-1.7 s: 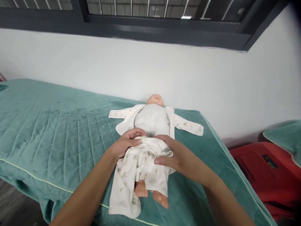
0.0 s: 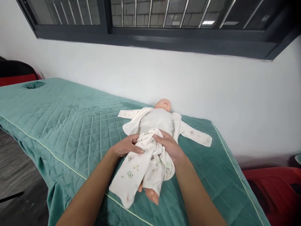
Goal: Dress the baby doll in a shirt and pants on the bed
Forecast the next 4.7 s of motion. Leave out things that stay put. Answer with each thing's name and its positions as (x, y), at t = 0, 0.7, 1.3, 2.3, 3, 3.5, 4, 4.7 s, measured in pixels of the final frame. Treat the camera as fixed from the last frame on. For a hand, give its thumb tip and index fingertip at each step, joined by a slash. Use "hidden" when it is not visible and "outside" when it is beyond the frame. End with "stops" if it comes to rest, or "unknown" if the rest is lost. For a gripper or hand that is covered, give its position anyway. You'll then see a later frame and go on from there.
white patterned baby pants: (143, 163) (145, 159) (142, 164) (144, 189) (139, 181) (140, 170) (144, 160) (147, 160)
left hand: (143, 154)/(150, 142) (139, 141)/(145, 134) (135, 141)/(139, 137) (129, 193)/(128, 183) (130, 171)/(132, 166) (128, 153)/(129, 150) (137, 140)/(137, 136) (136, 137)/(138, 134)
right hand: (154, 135)/(147, 131) (150, 139)/(145, 133) (139, 150)/(134, 141) (139, 169)/(141, 165) (138, 161)/(144, 164) (143, 163)/(138, 153) (146, 149)/(141, 142) (159, 139)/(160, 141)

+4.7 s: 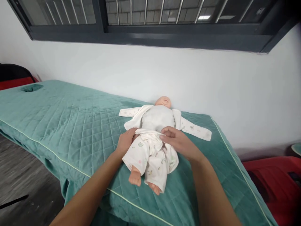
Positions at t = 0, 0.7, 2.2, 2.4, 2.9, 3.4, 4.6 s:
left hand: (138, 134)/(140, 131) (134, 128)/(136, 136) (136, 130)/(136, 131) (134, 128)/(134, 130) (139, 131)/(140, 134) (145, 127)/(138, 132) (140, 123)/(138, 125)
right hand: (161, 135)/(162, 137) (160, 137)/(160, 141) (161, 134)/(161, 135) (171, 130)/(172, 131) (169, 141)/(172, 140) (171, 147)/(170, 147) (176, 134)/(175, 132)

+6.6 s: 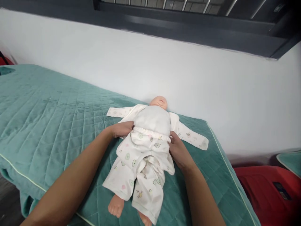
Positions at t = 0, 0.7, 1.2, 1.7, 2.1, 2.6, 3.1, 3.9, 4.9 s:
white patterned baby pants: (143, 166) (145, 164) (144, 165) (143, 167) (143, 160) stops
left hand: (139, 137)/(143, 136) (145, 130)/(144, 133) (136, 121)/(136, 120) (141, 137)/(140, 133) (143, 119)/(138, 120) (139, 120)/(137, 122) (136, 119)/(135, 120) (142, 122)/(140, 122) (139, 127)/(142, 122)
right hand: (162, 140)/(164, 135) (164, 138)/(167, 138) (170, 135)/(172, 135) (160, 144)/(165, 142) (164, 130)/(168, 135) (171, 128)/(173, 130) (169, 139)/(170, 137) (167, 139)/(164, 138) (166, 136)/(164, 133)

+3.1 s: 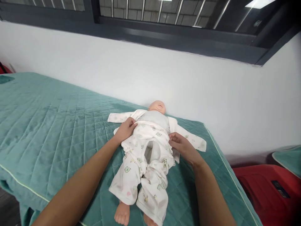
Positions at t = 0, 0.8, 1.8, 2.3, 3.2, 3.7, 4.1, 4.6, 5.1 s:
left hand: (136, 124)/(135, 125) (141, 127)/(140, 126) (139, 132)/(142, 126) (140, 130)/(139, 128) (144, 127)/(145, 128) (146, 127)/(147, 128) (146, 132)/(147, 131) (146, 130)/(148, 130) (138, 123)/(139, 123)
right hand: (168, 142)/(169, 140) (167, 143)/(164, 142) (165, 140)/(164, 136) (166, 140)/(167, 136) (165, 136)/(164, 129) (166, 135)/(163, 130) (168, 137)/(165, 134) (168, 137)/(167, 137) (172, 132)/(172, 130)

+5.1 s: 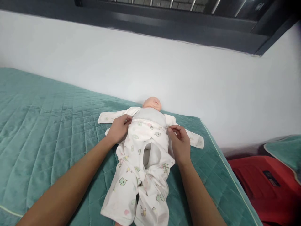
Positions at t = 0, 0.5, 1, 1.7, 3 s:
white patterned baby pants: (142, 167) (139, 170) (141, 168) (142, 161) (141, 157)
left hand: (132, 122)/(134, 121) (142, 129)/(139, 126) (144, 123)/(140, 124) (145, 115)/(143, 115) (134, 122)/(139, 115)
right hand: (169, 130)/(169, 128) (160, 133)/(163, 134) (159, 127)/(163, 133) (161, 120)/(163, 125) (164, 128)/(161, 120)

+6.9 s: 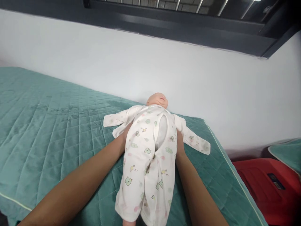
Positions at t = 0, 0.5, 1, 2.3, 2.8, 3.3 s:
white patterned baby pants: (150, 157) (153, 156) (153, 154) (150, 162) (151, 168) (149, 163)
right hand: (169, 131)/(168, 133) (171, 130)/(169, 131) (173, 147)/(176, 135) outside/(166, 208) outside (182, 200)/(173, 178)

